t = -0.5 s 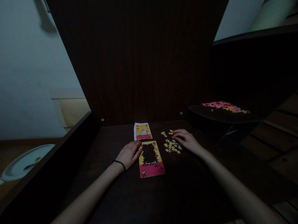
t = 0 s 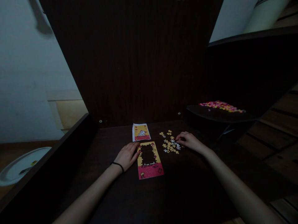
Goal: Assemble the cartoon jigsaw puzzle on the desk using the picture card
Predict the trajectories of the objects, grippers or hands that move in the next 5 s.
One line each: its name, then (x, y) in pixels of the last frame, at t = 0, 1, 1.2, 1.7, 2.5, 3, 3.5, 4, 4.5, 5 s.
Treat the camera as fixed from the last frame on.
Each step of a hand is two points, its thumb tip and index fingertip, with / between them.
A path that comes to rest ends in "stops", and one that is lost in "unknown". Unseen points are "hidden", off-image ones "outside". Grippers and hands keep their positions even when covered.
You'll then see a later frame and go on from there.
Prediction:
white jigsaw piece: (178, 146) (177, 145) (177, 145) (178, 146) (152, 158) (149, 160) stops
right hand: (177, 141)/(175, 141) (179, 148)/(179, 146) (177, 147)/(179, 146) (178, 148)/(179, 146) (153, 159)/(152, 158) (150, 159)/(149, 159) stops

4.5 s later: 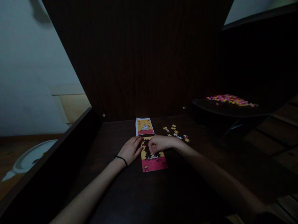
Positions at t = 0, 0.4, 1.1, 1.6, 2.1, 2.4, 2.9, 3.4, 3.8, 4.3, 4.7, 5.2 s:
right hand: (153, 155)/(152, 155) (154, 154)/(152, 155) (154, 154)/(151, 155) (154, 154)/(152, 155) (158, 142)/(157, 143) (173, 131)/(171, 132) (185, 131)/(183, 131) (187, 138)/(188, 136) (186, 138)/(185, 136) (185, 136)/(183, 135) (180, 139)/(179, 136) (177, 133)/(174, 133)

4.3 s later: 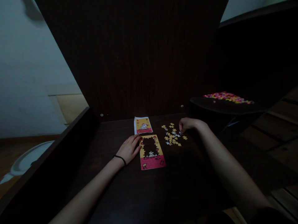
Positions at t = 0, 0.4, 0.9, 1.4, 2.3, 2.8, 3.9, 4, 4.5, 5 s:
white and yellow jigsaw piece: (166, 129) (166, 129) (166, 129) (166, 129) (166, 130) (161, 129) (146, 149) (146, 149) (147, 153) (148, 154)
left hand: (140, 146)/(142, 138) (141, 146)/(142, 138) (141, 146)/(142, 138) (140, 146)/(141, 137) (141, 146)/(142, 138) (141, 146)/(142, 138) (145, 151)/(145, 147) (145, 151)/(146, 148) (140, 149)/(143, 151) (140, 150)/(143, 151)
right hand: (183, 134)/(181, 133) (178, 137)/(177, 134) (175, 131)/(172, 131) (165, 128)/(166, 128) (169, 131)/(168, 131) (163, 130)/(162, 128) (149, 148)/(145, 144) (149, 148)/(146, 145) (149, 152)/(146, 152) (149, 152)/(146, 154)

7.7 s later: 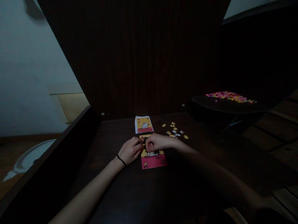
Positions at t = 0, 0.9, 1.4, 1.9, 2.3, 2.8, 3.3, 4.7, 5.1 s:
right hand: (151, 151)/(148, 153) (151, 152)/(148, 153) (151, 151)/(148, 153) (151, 152)/(148, 153) (151, 151)/(150, 152) (151, 152)/(150, 152) (151, 152)/(150, 153) (165, 129)/(163, 130) (177, 129)/(177, 129)

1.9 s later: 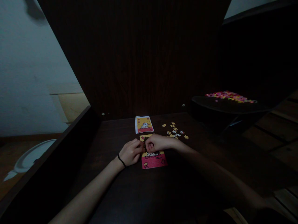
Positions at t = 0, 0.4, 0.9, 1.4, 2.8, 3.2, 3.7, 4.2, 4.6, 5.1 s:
right hand: (151, 152)/(149, 153) (151, 151)/(150, 152) (151, 152)/(150, 152) (151, 152)/(150, 153) (165, 129)/(164, 130) (177, 129)/(177, 129) (184, 133)/(184, 131) (182, 134)/(182, 132) (178, 134)/(178, 132) (171, 144)/(170, 141)

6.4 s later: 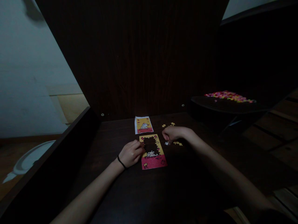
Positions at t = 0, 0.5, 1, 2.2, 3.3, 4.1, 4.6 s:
white jigsaw piece: (167, 143) (163, 139) (152, 132) (152, 149) (153, 151) stops
left hand: (141, 151)/(143, 153) (142, 151)/(144, 153) (142, 152)/(144, 153) (143, 156)/(149, 155) (144, 156)/(149, 155) (144, 154)/(147, 153) (143, 153)/(147, 152)
right hand: (171, 145)/(168, 141) (165, 141)/(165, 139) (154, 136)/(150, 133) (153, 148)/(151, 148) (155, 148)/(153, 149) (165, 134)/(164, 136) (181, 135)/(180, 135)

